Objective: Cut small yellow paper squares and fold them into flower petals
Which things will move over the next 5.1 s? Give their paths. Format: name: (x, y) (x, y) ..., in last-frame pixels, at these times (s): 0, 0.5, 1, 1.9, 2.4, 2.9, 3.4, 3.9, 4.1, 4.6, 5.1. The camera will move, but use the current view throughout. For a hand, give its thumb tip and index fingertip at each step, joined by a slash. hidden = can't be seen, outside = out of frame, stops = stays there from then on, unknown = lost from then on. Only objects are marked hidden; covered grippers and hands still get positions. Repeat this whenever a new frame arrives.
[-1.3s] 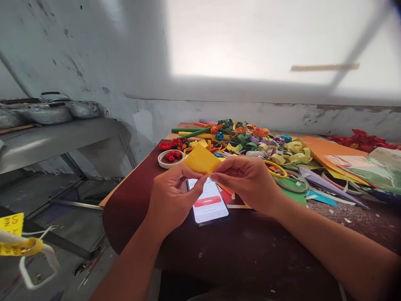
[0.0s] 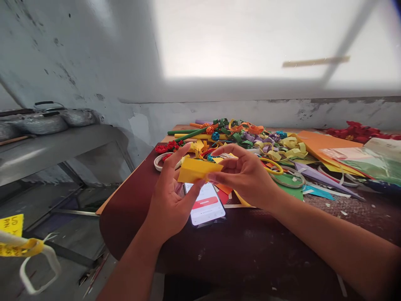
yellow paper square folded into a petal: (199, 171) (201, 170) (201, 168) (200, 168) (200, 157) (202, 166) (207, 164) (207, 163) (205, 163) (206, 168) (199, 178)
left hand: (205, 182)/(187, 144) (203, 181)/(194, 148) (204, 182)/(190, 145) (204, 180)/(181, 144) (199, 176)/(195, 158) (194, 175)/(195, 196) (204, 181)/(199, 197) (206, 183)/(203, 193) (200, 179)/(201, 192) (198, 178)/(199, 195) (191, 173)/(188, 188)
right hand: (205, 182)/(213, 159) (206, 181)/(211, 157) (206, 181)/(207, 156) (205, 185)/(205, 155) (213, 170)/(217, 156) (213, 190)/(200, 194) (204, 188)/(210, 185) (206, 182)/(220, 165) (210, 182)/(210, 173) (213, 190)/(204, 188) (216, 200)/(204, 191)

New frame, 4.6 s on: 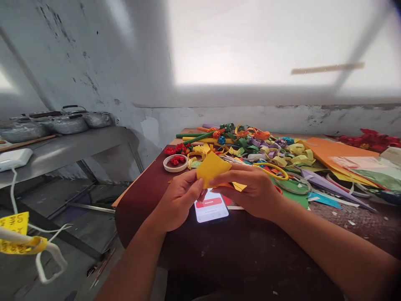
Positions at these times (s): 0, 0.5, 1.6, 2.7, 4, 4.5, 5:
yellow paper square folded into a petal: (212, 169) (205, 178) (212, 181) (211, 177) (211, 178) (211, 173) (213, 171)
left hand: (204, 178)/(205, 193) (199, 173)/(195, 187) (206, 178)/(206, 166) (215, 189)/(209, 153) (203, 182)/(203, 199) (208, 182)/(207, 200) (212, 185)/(210, 199)
right hand: (217, 189)/(209, 186) (220, 199)/(209, 190) (211, 196)/(220, 181) (213, 189)/(215, 163) (221, 196)/(213, 197) (212, 195)/(218, 190) (211, 195)/(222, 187)

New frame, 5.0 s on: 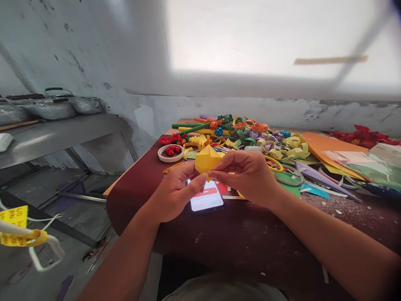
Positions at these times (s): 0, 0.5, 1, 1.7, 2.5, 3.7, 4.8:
yellow paper square folded into a petal: (209, 161) (206, 161) (204, 163) (208, 163) (205, 161) (203, 161) (213, 174)
left hand: (208, 174)/(205, 189) (209, 177)/(206, 188) (206, 179)/(204, 192) (207, 180)/(206, 177) (205, 175)/(197, 178) (199, 166)/(188, 147) (206, 171)/(204, 165)
right hand: (206, 184)/(218, 177) (209, 179)/(217, 166) (213, 177)/(226, 163) (217, 169)/(213, 163) (209, 180)/(219, 172) (208, 173)/(213, 168) (213, 166)/(215, 168)

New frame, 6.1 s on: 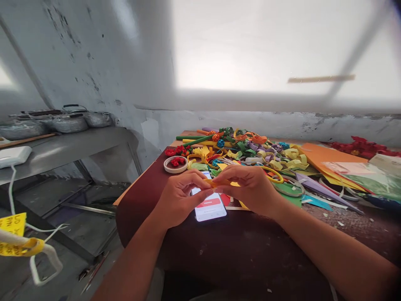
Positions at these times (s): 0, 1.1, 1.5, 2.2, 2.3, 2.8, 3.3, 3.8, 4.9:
yellow paper square folded into a petal: (211, 183) (209, 177) (206, 179) (211, 178) (212, 178) (214, 180) (212, 180) (212, 176) outside
left hand: (214, 193)/(213, 193) (214, 185)/(197, 176) (213, 189)/(204, 178) (209, 182)/(204, 180) (208, 182)/(206, 179) (212, 185)/(213, 184) (213, 183)/(209, 180) (210, 179)/(209, 174) outside
right hand: (214, 191)/(214, 185) (211, 185)/(221, 183) (214, 183)/(211, 180) (215, 180)/(218, 178) (216, 179)/(217, 170) (215, 180)/(216, 181) (216, 177)/(216, 182) (221, 175)/(223, 188) outside

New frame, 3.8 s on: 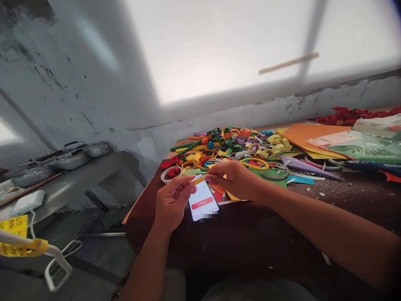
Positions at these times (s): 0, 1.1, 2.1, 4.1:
yellow paper square folded into a petal: (199, 180) (236, 288) hidden hidden
left hand: (196, 183)/(197, 178) (230, 281)/outside (173, 184)/(177, 183) (213, 146)/(210, 150)
right hand: (204, 178)/(211, 188) (239, 290)/outside (243, 284)/outside (225, 183)/(225, 163)

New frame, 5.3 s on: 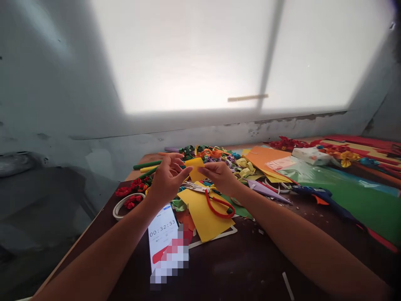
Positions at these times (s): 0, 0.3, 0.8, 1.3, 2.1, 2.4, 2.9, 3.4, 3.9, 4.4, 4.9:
small flat yellow paper square: (195, 169) (194, 173) (184, 172) (155, 155) (150, 151) (151, 152) (151, 152) (154, 153) (154, 152) (155, 152) (165, 157)
scissors with red and yellow handles: (212, 198) (212, 198) (212, 198) (216, 191) (199, 190) (200, 191) (200, 190) (202, 191) (202, 190) stops
left hand: (195, 167)/(186, 159) (195, 164)/(191, 171) (188, 161)/(184, 173) (152, 148)/(154, 154) (144, 143)/(149, 154) (145, 142)/(151, 156) (145, 142)/(151, 155) (148, 143)/(152, 156) (151, 144)/(154, 156) (154, 145)/(155, 150) (164, 148)/(163, 148)
right hand: (197, 167)/(201, 178) (195, 174)/(200, 181) (199, 189)/(214, 191) (229, 197)/(218, 178) (194, 188)/(202, 208) (193, 187)/(202, 205) (194, 188)/(202, 205) (199, 181)/(200, 210) (202, 176)/(202, 210) (203, 176)/(202, 208) (204, 173)/(202, 207)

